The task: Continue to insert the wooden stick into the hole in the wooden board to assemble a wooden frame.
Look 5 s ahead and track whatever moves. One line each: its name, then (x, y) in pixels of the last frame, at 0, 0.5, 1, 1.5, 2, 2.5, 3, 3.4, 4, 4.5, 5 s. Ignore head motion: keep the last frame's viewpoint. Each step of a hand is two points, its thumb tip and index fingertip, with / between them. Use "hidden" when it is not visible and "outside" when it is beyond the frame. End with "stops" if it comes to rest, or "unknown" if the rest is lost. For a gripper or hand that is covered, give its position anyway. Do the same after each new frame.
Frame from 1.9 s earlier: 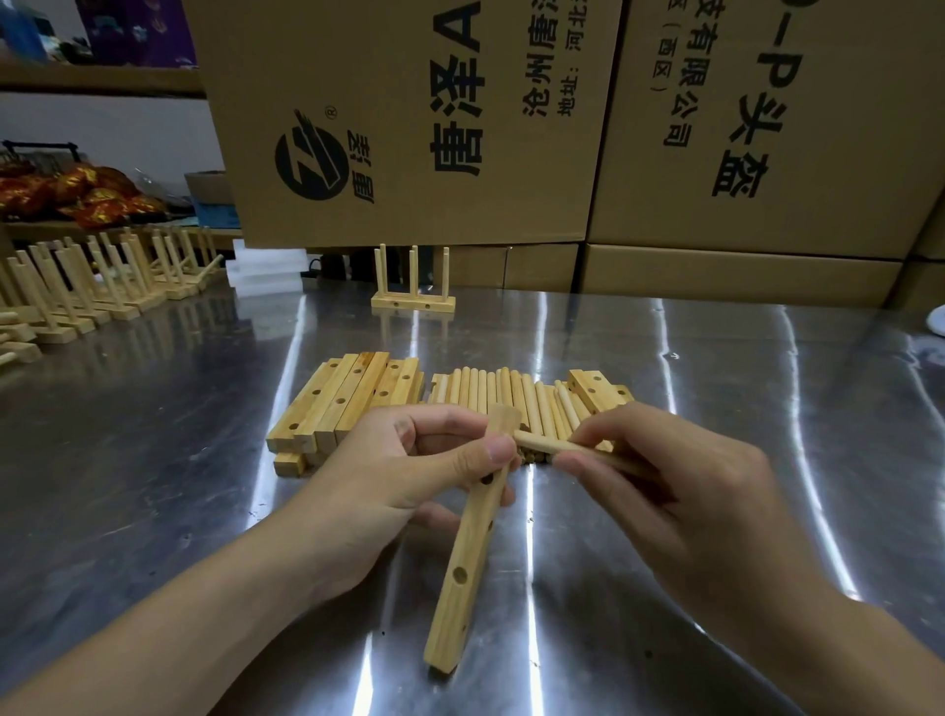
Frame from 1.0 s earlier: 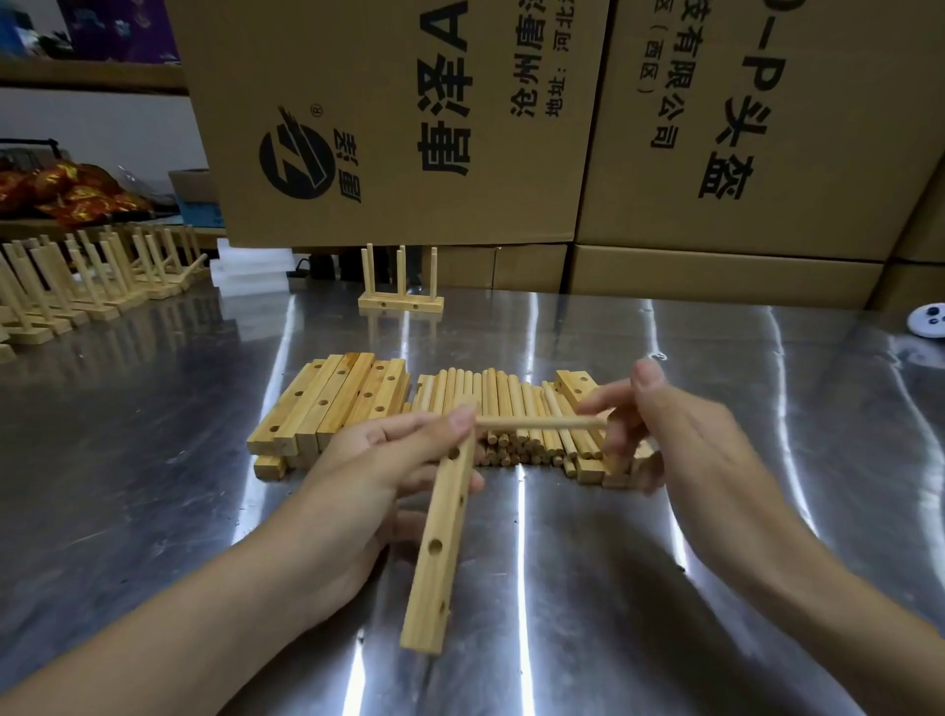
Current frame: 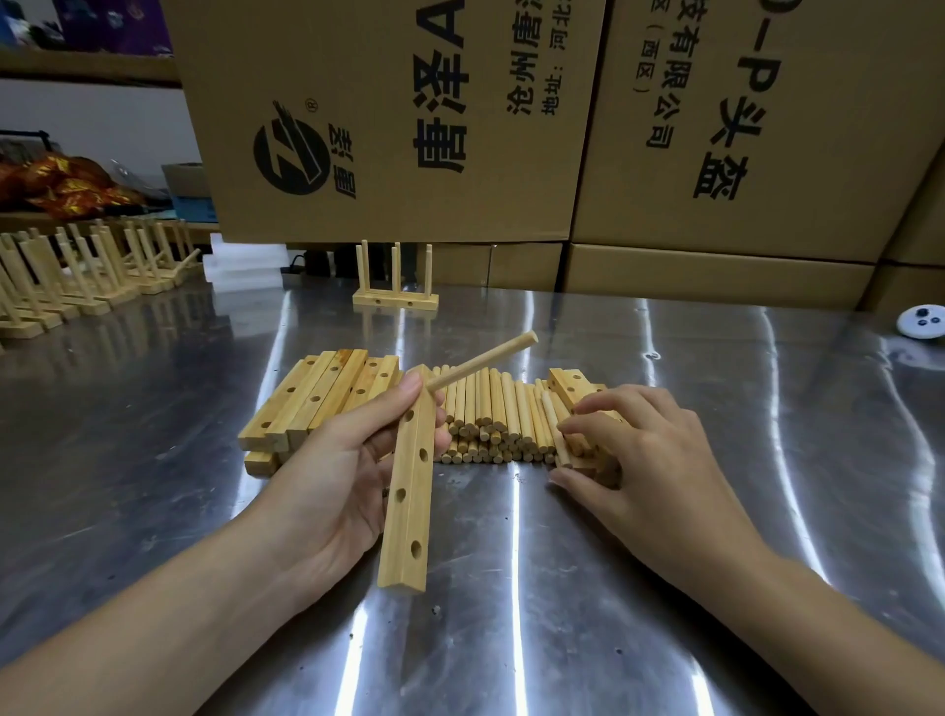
wooden board with holes: (411, 480) (411, 481) (420, 479) (458, 464) (452, 466) (438, 482) (464, 453) (468, 449) (465, 447) (472, 445) (468, 428)
round wooden stick: (481, 362) (483, 361) (484, 359) (476, 341) (474, 346) (503, 375) (530, 360) (547, 359) (539, 361) (551, 350) (560, 348)
round wooden stick: (555, 425) (571, 425) (570, 400) (528, 416) (520, 439) (514, 457) (537, 431) (544, 437) (543, 440) (549, 438) (551, 434)
left hand: (428, 377)/(457, 399) (429, 382)/(461, 399) (431, 382)/(464, 397) (422, 380)/(452, 391) (418, 381)/(444, 389) (434, 398)/(455, 396) (464, 433)/(482, 417) (460, 432)/(461, 392) (459, 439)/(457, 386) (460, 433)/(462, 380) (460, 430)/(463, 363)
right hand: (557, 478)/(562, 443) (560, 460)/(574, 443) (599, 412)/(606, 415) (600, 410)/(593, 391) (586, 437)/(572, 419) (577, 426)/(585, 460) (580, 420)/(589, 453) (597, 411)/(637, 479) (579, 415)/(604, 479) (593, 414)/(604, 477) (579, 405)/(631, 475)

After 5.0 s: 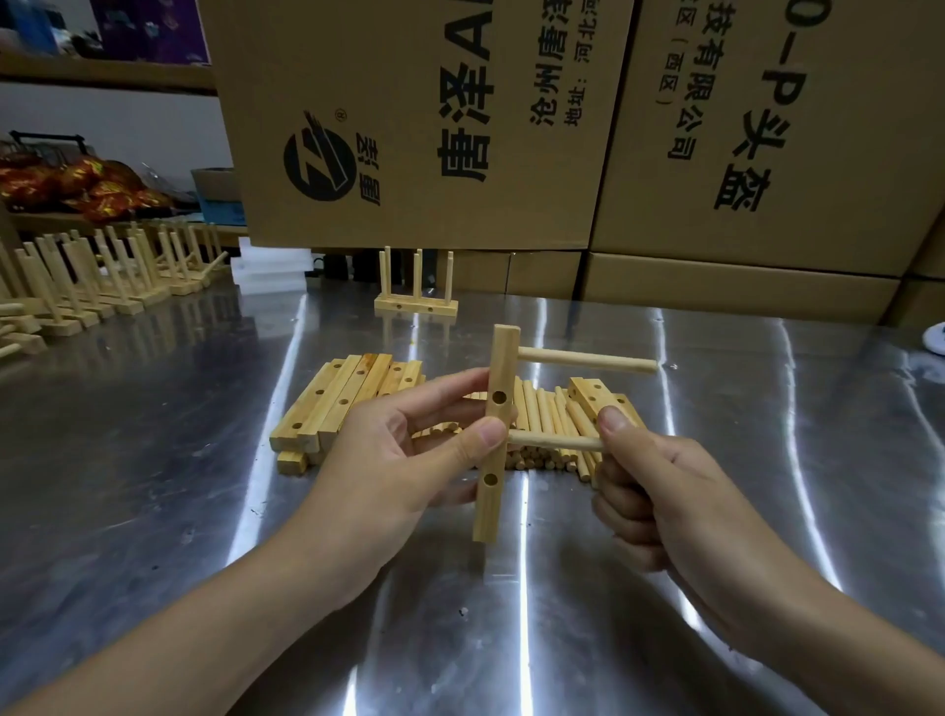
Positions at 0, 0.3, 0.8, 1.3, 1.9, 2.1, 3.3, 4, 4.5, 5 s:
wooden board with holes: (496, 434) (487, 446) (481, 437) (431, 397) (439, 404) (438, 406) (454, 408) (472, 406) (488, 396) (488, 384)
round wooden stick: (588, 359) (568, 365) (557, 349) (466, 293) (481, 300) (482, 302) (482, 307) (507, 306) (545, 306) (551, 294)
round wooden stick: (576, 443) (562, 446) (560, 429) (487, 342) (499, 355) (500, 357) (514, 364) (535, 369) (560, 378) (564, 370)
round wooden stick: hidden hidden hidden (588, 433) (599, 445) (602, 448) (548, 440) (561, 445) (573, 457) (567, 455)
left hand: (488, 436)/(491, 371) (483, 435)/(483, 383) (472, 423)/(472, 380) (422, 372)/(447, 369) (431, 376)/(457, 374) (432, 378)/(458, 374) (456, 404)/(442, 353) (483, 442)/(446, 347) (495, 481)/(478, 367) (494, 474)/(478, 360)
right hand: (605, 415)/(656, 486) (612, 418)/(620, 489) (635, 377)/(641, 473) (606, 482)/(599, 435) (599, 496)/(593, 452) (604, 496)/(604, 463) (619, 426)/(601, 402) (628, 421)/(610, 419) (596, 459)/(594, 454) (605, 433)/(645, 488)

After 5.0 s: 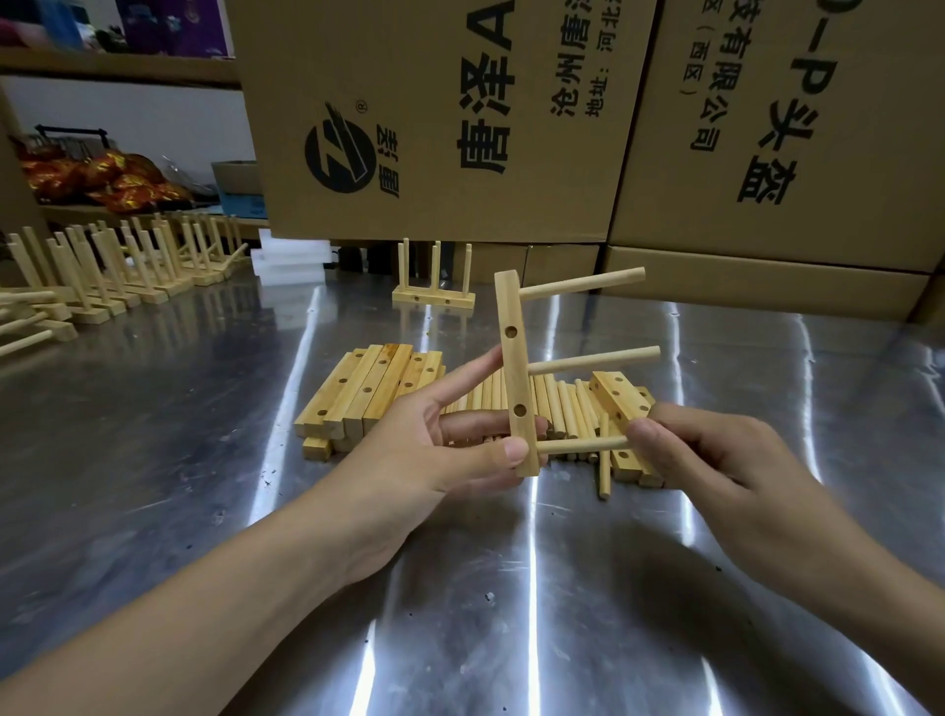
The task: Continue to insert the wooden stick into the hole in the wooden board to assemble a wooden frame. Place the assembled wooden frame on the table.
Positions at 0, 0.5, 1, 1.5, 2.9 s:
wooden board with holes: (517, 373) (524, 386) (539, 362) (532, 373) hidden
round wooden stick: (582, 283) (581, 299) (628, 285) (618, 299) hidden
round wooden stick: (594, 360) (594, 366) (618, 367) (610, 381) hidden
left hand: (522, 463)/(506, 350) (521, 455)/(515, 373) (530, 449)/(527, 353) (522, 453)/(521, 373) unknown
right hand: (637, 422)/(675, 479) (623, 432)/(649, 482) (614, 427)/(687, 469) (630, 419)/(642, 488) unknown

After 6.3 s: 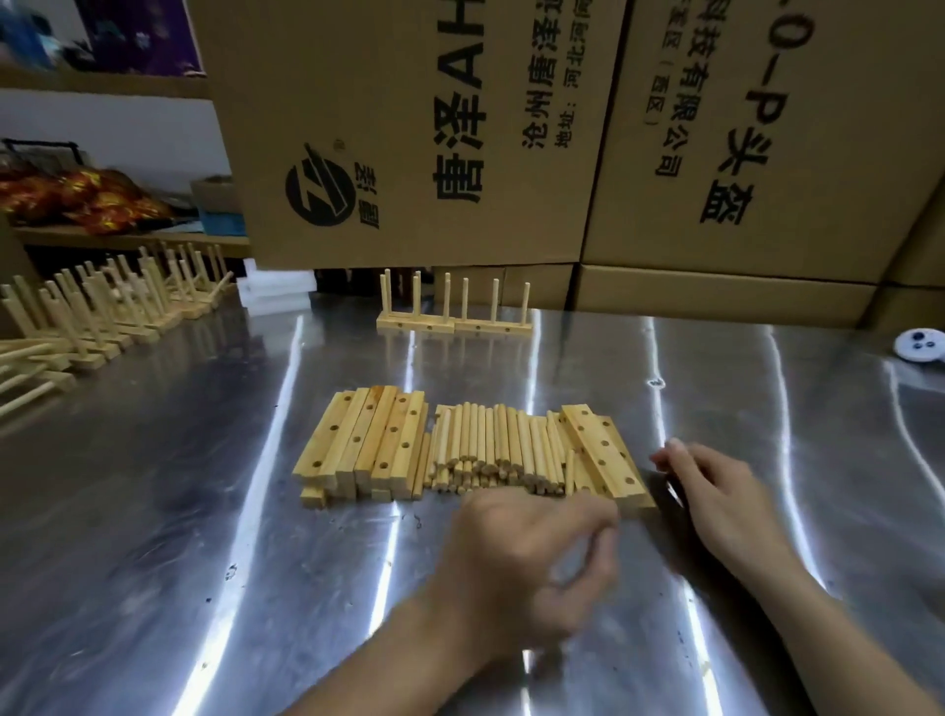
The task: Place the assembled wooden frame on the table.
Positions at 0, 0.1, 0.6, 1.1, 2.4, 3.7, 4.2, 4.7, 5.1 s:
wooden board with holes: (322, 435) (322, 435) (322, 435) (322, 435) (321, 437) (533, 509) (512, 542) (519, 564) (519, 563)

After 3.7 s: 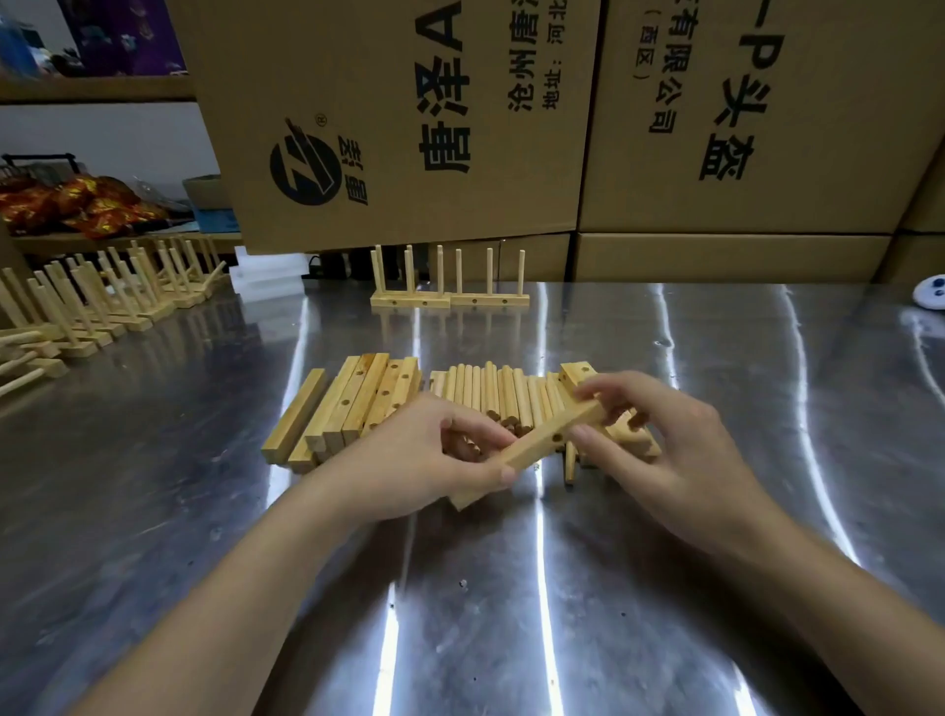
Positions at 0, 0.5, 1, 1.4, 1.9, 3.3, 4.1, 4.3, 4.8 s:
wooden board with holes: (529, 452) (509, 490) (517, 512) (517, 510) (520, 507) (520, 501) (482, 533) (466, 528) (447, 544)
round wooden stick: (570, 452) (570, 452) (570, 452) (568, 437) (575, 386) (557, 445) (545, 425) (542, 429) (543, 440)
left hand: (522, 469)/(530, 447) (494, 464)/(499, 461) (503, 484)/(496, 489) (528, 512)/(508, 502) (553, 442)/(549, 414) (473, 506)/(479, 483) (462, 434)/(473, 397) (458, 427)/(471, 393) (465, 431)/(474, 411)
right hand: (576, 429)/(577, 396) (583, 449)/(590, 457) (570, 494)/(572, 493) (572, 474)/(544, 467) (629, 360)/(624, 347) (547, 448)/(551, 440) (544, 444)/(543, 421) (543, 445)/(542, 424) (539, 447)/(543, 439)

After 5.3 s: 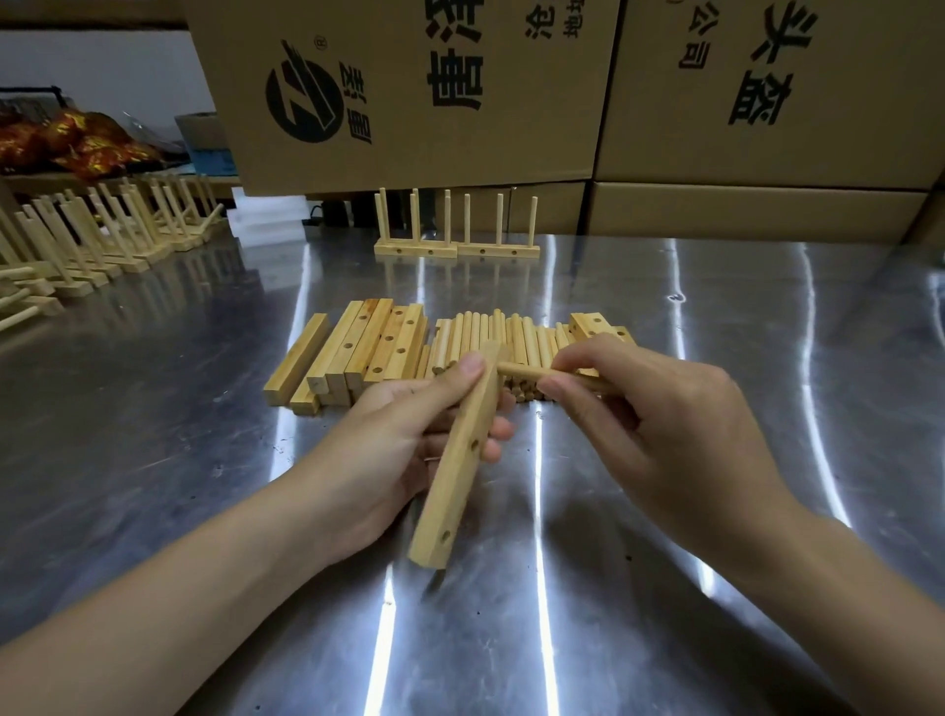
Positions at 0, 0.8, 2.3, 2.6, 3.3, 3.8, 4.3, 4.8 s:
wooden board with holes: (459, 455) (444, 463) (378, 402) (380, 404) (378, 413) (386, 416) (402, 415) (399, 424)
round wooden stick: (561, 378) (547, 402) (452, 305) (461, 315) (467, 331) (472, 333) (441, 306) (452, 326)
round wooden stick: hidden hidden (568, 362) (568, 362) (571, 362) (590, 341) (543, 349) (528, 366)
left hand: (477, 357)/(510, 399) (483, 380)/(508, 374) (382, 312)/(432, 333) (389, 314)/(435, 335) (397, 316)/(440, 341) (405, 317)/(450, 342) (416, 343)/(440, 356) (477, 378)/(444, 355)
right hand: (558, 374)/(563, 379) (540, 377)/(560, 448) (571, 409)/(571, 366) (569, 407)/(570, 374) (570, 390)/(574, 384) (601, 346)/(600, 342) (604, 329)/(586, 316) (583, 346)/(572, 331)

